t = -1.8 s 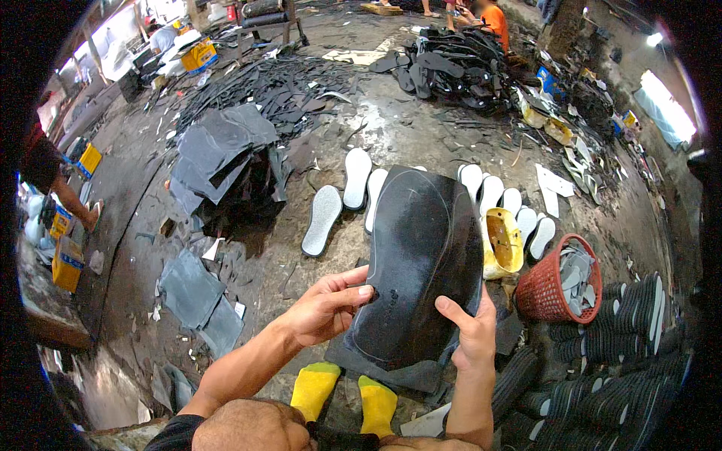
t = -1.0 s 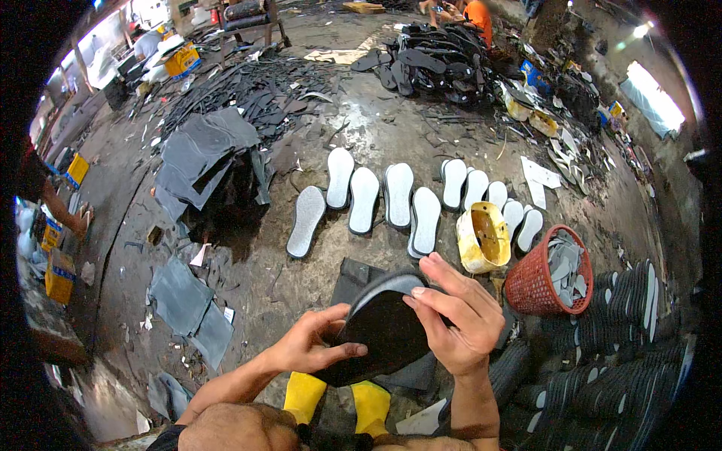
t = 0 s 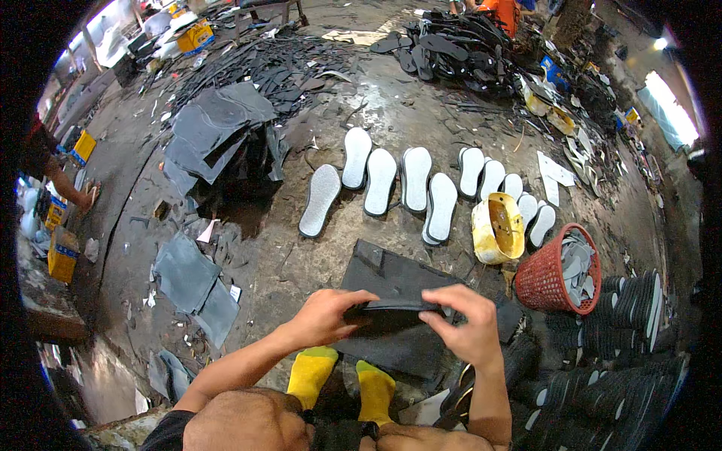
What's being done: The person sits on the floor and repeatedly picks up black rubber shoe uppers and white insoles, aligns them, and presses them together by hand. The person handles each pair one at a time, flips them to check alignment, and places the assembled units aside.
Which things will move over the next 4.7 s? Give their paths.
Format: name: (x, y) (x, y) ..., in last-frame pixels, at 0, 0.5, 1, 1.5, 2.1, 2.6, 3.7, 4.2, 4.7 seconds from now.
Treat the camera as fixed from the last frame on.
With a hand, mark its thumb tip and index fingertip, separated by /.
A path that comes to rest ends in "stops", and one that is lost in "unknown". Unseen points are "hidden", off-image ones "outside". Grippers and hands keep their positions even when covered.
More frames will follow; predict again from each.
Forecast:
black and grey rubber sheet: (397, 318) (393, 336) (396, 312) stops
black and white insole: (416, 178) (416, 178) (416, 178) (412, 177) (401, 218) (496, 298) (390, 330) (396, 330) (399, 331)
left hand: (364, 324)/(376, 301) (355, 311)/(359, 309) (368, 257)/(366, 242) (408, 235)/(409, 216) (401, 244)/(396, 232) (370, 317)/(391, 284) (345, 319)/(343, 313) (361, 333)/(366, 321) (374, 342)/(388, 327)
right hand: (425, 321)/(431, 293) (396, 319)/(401, 306) (413, 216)/(406, 195) (418, 185)/(418, 169) (426, 259)/(446, 235) (538, 284)/(547, 273) (433, 334)/(441, 323) stops

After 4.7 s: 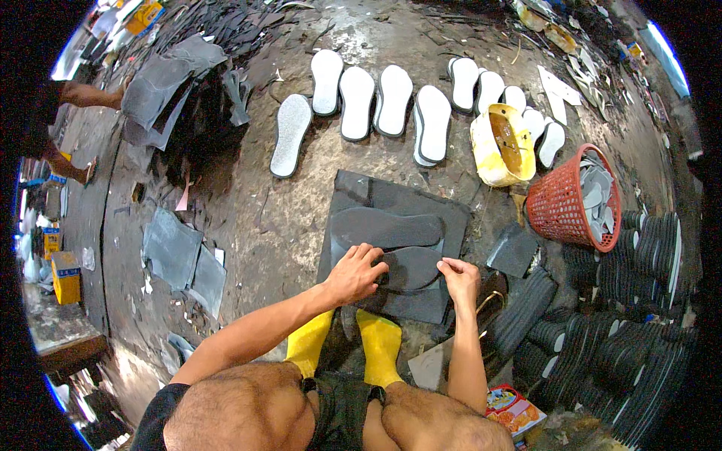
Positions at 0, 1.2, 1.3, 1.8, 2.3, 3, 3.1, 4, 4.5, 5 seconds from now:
black and grey rubber sheet: (389, 249) (435, 208) (433, 209) (398, 276) (401, 292) (396, 281) (391, 289) (376, 238) stops
black and white insole: (400, 269) hidden hidden (407, 214) (391, 241) (389, 265) (388, 262) (396, 263) (399, 264) (378, 260)
left hand: (373, 286)/(387, 267) (371, 236)/(392, 225) (376, 240)/(389, 214) (370, 297)/(380, 249) (361, 307)/(374, 263) (370, 292)/(380, 257) (368, 280)/(377, 254) (341, 243)/(340, 231) (338, 303)/(340, 268) (331, 261)/(317, 237)
right hand: (441, 264)/(447, 258) (466, 258)/(489, 216) (454, 267)/(483, 221) (456, 239)/(475, 228) (464, 250)/(481, 243) (406, 281)/(418, 246) (404, 262)/(414, 246) (417, 224)/(450, 180) (342, 277)/(341, 245) (437, 244)/(444, 231)

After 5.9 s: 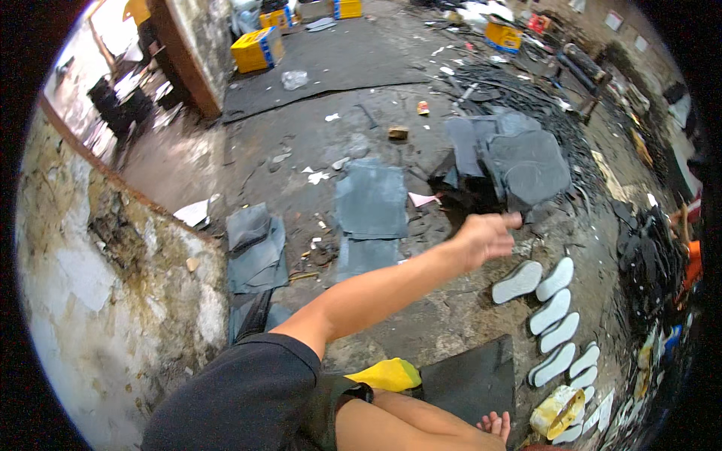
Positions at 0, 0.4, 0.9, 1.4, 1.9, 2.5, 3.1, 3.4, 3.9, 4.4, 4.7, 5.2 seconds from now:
black and grey rubber sheet: (528, 167) (515, 156) stops
black and grey rubber sheet: (255, 316) (255, 316) (255, 316) (356, 308) (420, 321) (432, 292) (504, 374) (496, 387) (498, 399) (508, 406) stops
bunch of grey rubber sheets: (271, 321) (271, 321) (271, 321) (364, 322) (394, 331) (392, 312) stops
left hand: (515, 216)/(513, 220) (331, 317)/(319, 284) (282, 353)/(237, 322) (321, 331)/(325, 296) (387, 330)/(380, 311) (400, 293)/(404, 264) (464, 337)/(469, 342) (453, 394)/(473, 382) (428, 388)/(449, 377) (444, 377)/(463, 366) (428, 387)/(447, 381) (492, 346)/(503, 339)
right hand: (503, 420)/(506, 413) (471, 432)/(474, 423) (473, 430)/(479, 421) (478, 428)/(483, 420) (395, 355)/(399, 342) (414, 336)/(425, 323) (460, 383)/(473, 374) (471, 429)/(480, 433) (467, 404)/(487, 398) (487, 392)/(511, 389) (461, 411)/(486, 411) (530, 367)/(550, 374)

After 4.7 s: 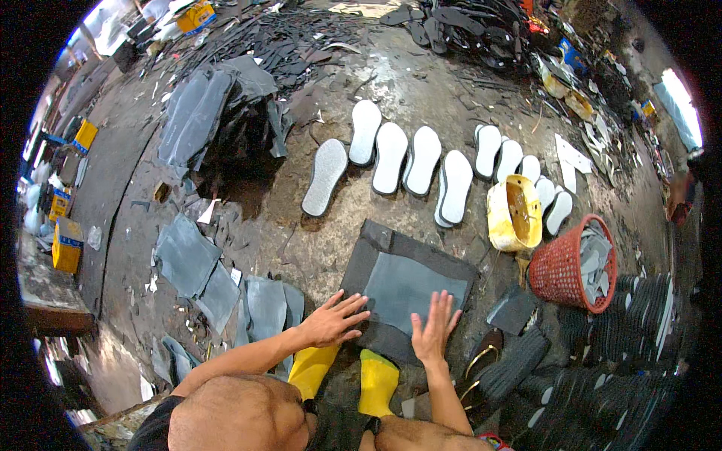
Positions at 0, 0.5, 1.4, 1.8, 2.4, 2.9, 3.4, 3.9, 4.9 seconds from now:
black and grey rubber sheet: (411, 293) (411, 293) (411, 293) (411, 293) (411, 293) (411, 293) (411, 293) (417, 290) (430, 301)
black and white insole: (455, 187) (455, 182) (598, 194) (506, 269) (407, 316) (405, 317) (405, 317) (411, 311) (408, 295)
left hand: (358, 332)/(367, 311) (358, 250)/(360, 233) (432, 228)/(429, 220) (432, 264)/(432, 248) (361, 298)/(360, 293) (359, 304)/(355, 295) (368, 311)/(371, 294) (385, 321)/(396, 308) (397, 334)/(408, 294)
right hand: (416, 316)/(436, 293) (437, 213)/(465, 196) (594, 234)/(587, 216) (473, 277)/(502, 242) (453, 325)/(457, 317) (446, 331)/(452, 320) (443, 329)/(450, 320) (476, 332)/(480, 327) (471, 294)/(504, 265)

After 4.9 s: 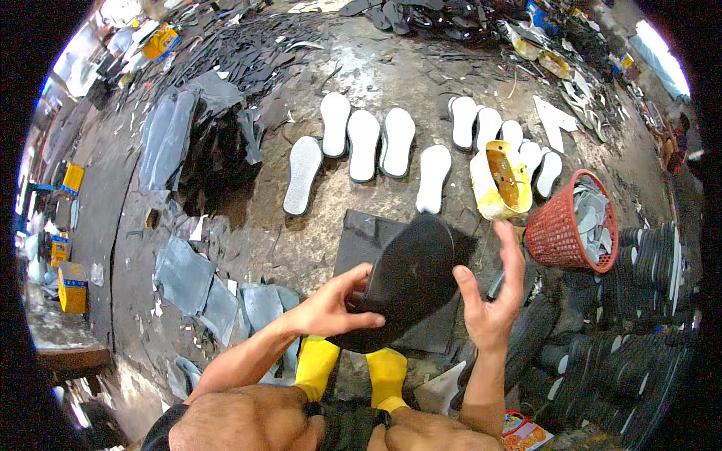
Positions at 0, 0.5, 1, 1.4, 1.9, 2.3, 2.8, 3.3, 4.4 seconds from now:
black and grey rubber sheet: (406, 282) (376, 315) (374, 323) (339, 328) (366, 309) (387, 294) (395, 299) (400, 303) (400, 303)
black and white insole: (393, 280) (380, 265) (379, 276) hidden hidden hidden (389, 275) (401, 273) (401, 273)
left hand: (387, 321)/(393, 278) (371, 329)/(376, 290) (364, 340)/(374, 302) (350, 339)/(354, 292) (367, 290)/(371, 268) (364, 276)/(355, 238) (360, 278)/(356, 270) (344, 292)/(342, 276) (333, 309)/(330, 289)
right hand: (456, 269)/(487, 234) (414, 275)/(427, 262) (418, 273)/(424, 262) (374, 274)/(377, 255) (397, 275)/(395, 248) (405, 275)/(422, 256) (423, 286)/(432, 258) (433, 229)/(438, 202) (446, 140)/(475, 129)

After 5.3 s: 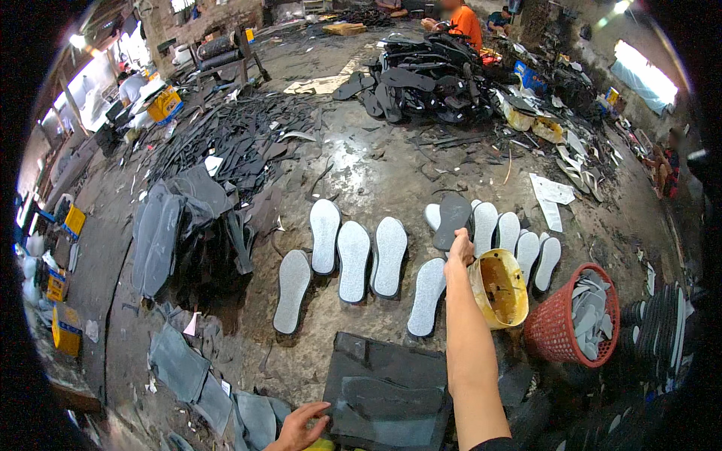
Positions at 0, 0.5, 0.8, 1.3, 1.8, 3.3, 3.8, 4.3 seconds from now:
black and grey rubber sheet: (393, 414) (393, 414) (393, 414) (393, 414) (393, 414) (413, 387) (406, 390) (390, 424)
black and white insole: (453, 221) (456, 213) (374, 352) (390, 423) (385, 430) hidden hidden hidden
left hand: (328, 420)/(328, 405) (326, 419)/(325, 402) (333, 364)/(330, 348) (348, 412)/(348, 394) (336, 417)/(335, 406) (357, 411)/(369, 392) (350, 408)/(371, 407) (361, 447)/(370, 414)
right hand: (458, 229)/(455, 239) (460, 232)/(457, 232) (359, 358)/(363, 347) (454, 406)/(459, 391) (432, 423)/(439, 414) (418, 418)/(443, 386) (433, 416)/(455, 375) (425, 411)/(447, 389)

